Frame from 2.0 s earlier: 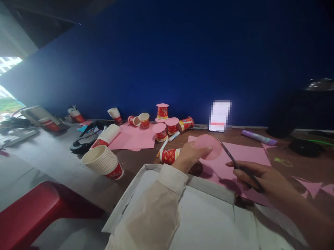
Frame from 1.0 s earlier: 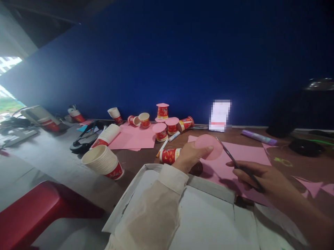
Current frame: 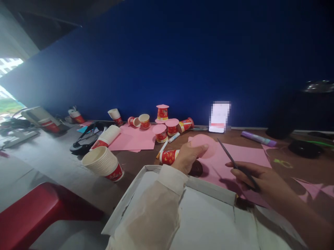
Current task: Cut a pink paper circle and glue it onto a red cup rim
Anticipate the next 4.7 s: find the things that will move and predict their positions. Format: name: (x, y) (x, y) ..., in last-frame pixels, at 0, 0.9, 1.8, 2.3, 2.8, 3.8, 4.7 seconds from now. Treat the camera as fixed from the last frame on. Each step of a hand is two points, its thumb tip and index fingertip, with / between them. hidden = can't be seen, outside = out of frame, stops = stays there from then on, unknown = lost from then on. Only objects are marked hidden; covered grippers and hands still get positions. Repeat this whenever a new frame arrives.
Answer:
left hand: (212, 144)/(207, 145) (214, 146)/(207, 144) (215, 147)/(209, 145) (215, 146)/(208, 146) (214, 147)/(208, 145) (218, 148)/(210, 150) (217, 148)/(210, 149)

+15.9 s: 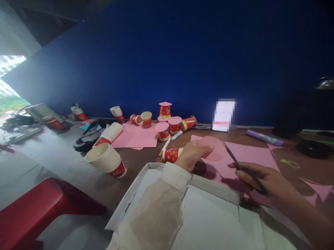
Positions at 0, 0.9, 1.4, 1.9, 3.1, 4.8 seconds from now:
pink paper circle: (212, 149) (212, 149) (213, 150) (213, 149) (204, 142) (211, 145)
left hand: (218, 147)/(213, 147) (221, 147)/(214, 148) (221, 148)/(215, 148) (221, 147)/(215, 148) (208, 141)/(200, 143) (213, 146)/(206, 146)

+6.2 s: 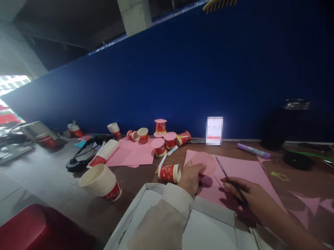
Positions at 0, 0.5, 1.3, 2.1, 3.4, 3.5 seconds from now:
right hand: (222, 183)/(220, 181) (225, 179)/(218, 174) (218, 183)/(215, 178) (217, 183)/(216, 179) (221, 184)/(219, 180) (221, 184)/(219, 180)

